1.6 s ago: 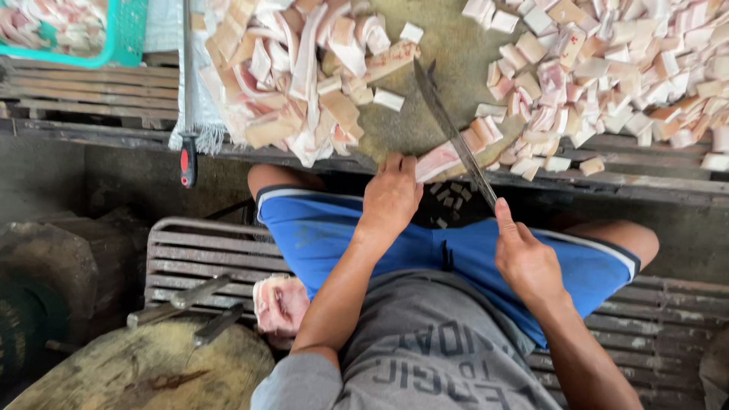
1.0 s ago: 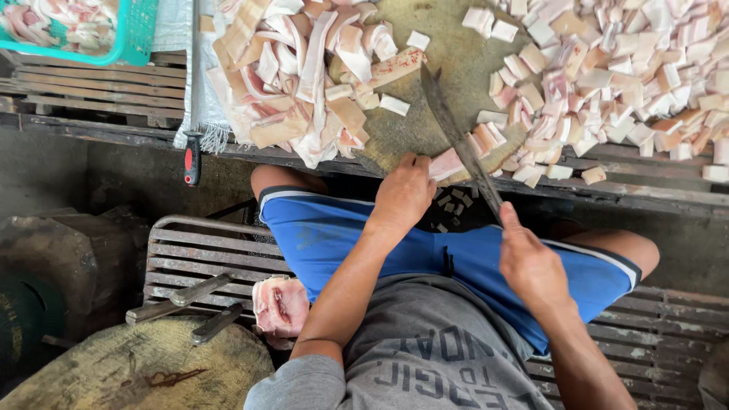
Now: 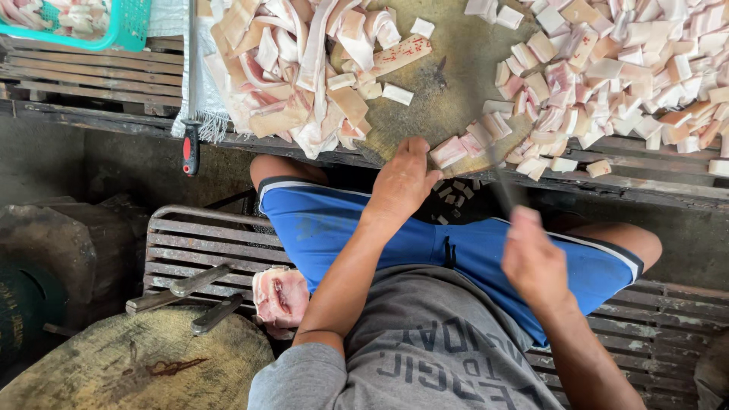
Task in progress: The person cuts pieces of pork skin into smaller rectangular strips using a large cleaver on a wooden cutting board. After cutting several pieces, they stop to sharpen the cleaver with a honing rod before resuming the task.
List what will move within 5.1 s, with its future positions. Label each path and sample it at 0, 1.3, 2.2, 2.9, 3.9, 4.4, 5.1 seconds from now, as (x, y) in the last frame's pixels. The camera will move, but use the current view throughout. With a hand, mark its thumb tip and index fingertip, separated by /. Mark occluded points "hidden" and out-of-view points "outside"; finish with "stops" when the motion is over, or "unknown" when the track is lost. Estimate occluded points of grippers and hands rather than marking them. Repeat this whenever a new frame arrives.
large steel cleaver: (492, 159) (555, 110) (518, 154) (504, 147) (469, 154) (467, 184) (554, 133)
red-stamped pork skin strip: (399, 57) (416, 29) (457, 147) (460, 144) (469, 136) (478, 135) hidden
long pale pork skin strip: (350, 108) (350, 108) (350, 108) (350, 108) (350, 108) (341, 88) (406, 79)
left hand: (438, 173)/(424, 147) (403, 51)/(399, 42) (430, 152)/(430, 144) (440, 149)/(441, 142) (437, 158)/(427, 141) (371, 124)/(356, 92) (383, 90)/(377, 63)
right hand: (521, 232)/(527, 209) (570, 173)/(580, 141) (541, 228)/(558, 198) (533, 229)/(542, 193) (509, 237)/(510, 199) (518, 242)/(519, 210) (567, 199)/(579, 165)

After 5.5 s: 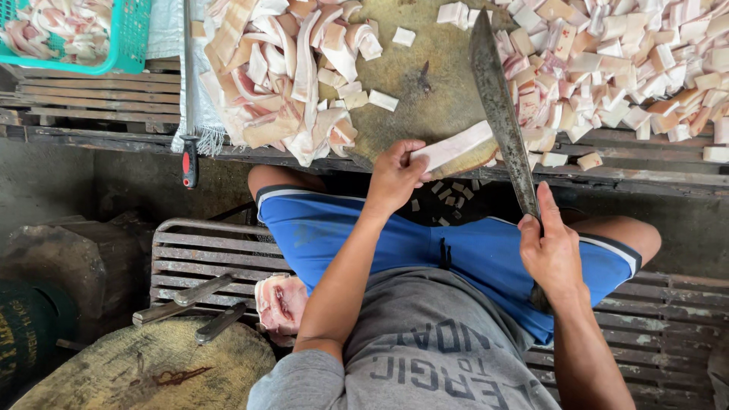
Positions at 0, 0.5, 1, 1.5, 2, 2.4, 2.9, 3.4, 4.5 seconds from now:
large steel cleaver: (514, 157) (489, 154) (479, 159) (496, 156) (539, 133) (582, 138) (495, 154) (508, 133) (550, 118)
short pork skin piece: (342, 133) (342, 133) (342, 133) (342, 133) (342, 133) (342, 133) (342, 133) (342, 133) (389, 85)
left hand: (425, 157)/(424, 147) (417, 162)/(419, 150) (425, 164)/(422, 151) (428, 163)/(425, 150) (437, 157)/(428, 148) (443, 161)/(430, 148) (414, 174)/(403, 163) (387, 144)/(380, 132) (372, 90)/(370, 67)
right hand: (532, 219)/(547, 183) (523, 229)/(528, 196) (516, 231)/(523, 196) (519, 228)/(531, 198) (523, 227)/(538, 197) (560, 241)/(589, 213) (516, 236)/(528, 201) (545, 191)/(538, 165) (544, 196)/(564, 158)

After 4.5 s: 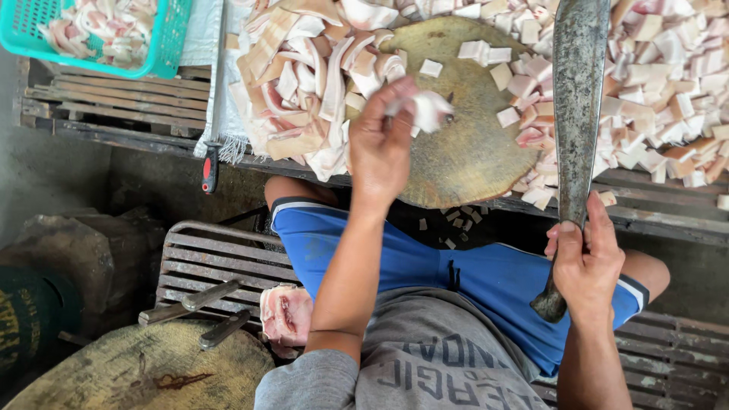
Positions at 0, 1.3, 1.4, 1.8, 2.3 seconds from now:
large steel cleaver: (576, 154) (649, 176) (507, 182) (613, 182) (522, 192)
short pork skin piece: (421, 109) (462, 171) (464, 169) (464, 171) hidden
left hand: (408, 114)/(407, 93) (452, 176)/(451, 164) (450, 175)/(448, 167) (454, 178)/(446, 169) (448, 178)/(441, 168)
right hand: (566, 228)/(588, 193) (572, 266)/(600, 249) (535, 261)/(545, 236) (578, 274)/(611, 250) (540, 265)/(550, 232)

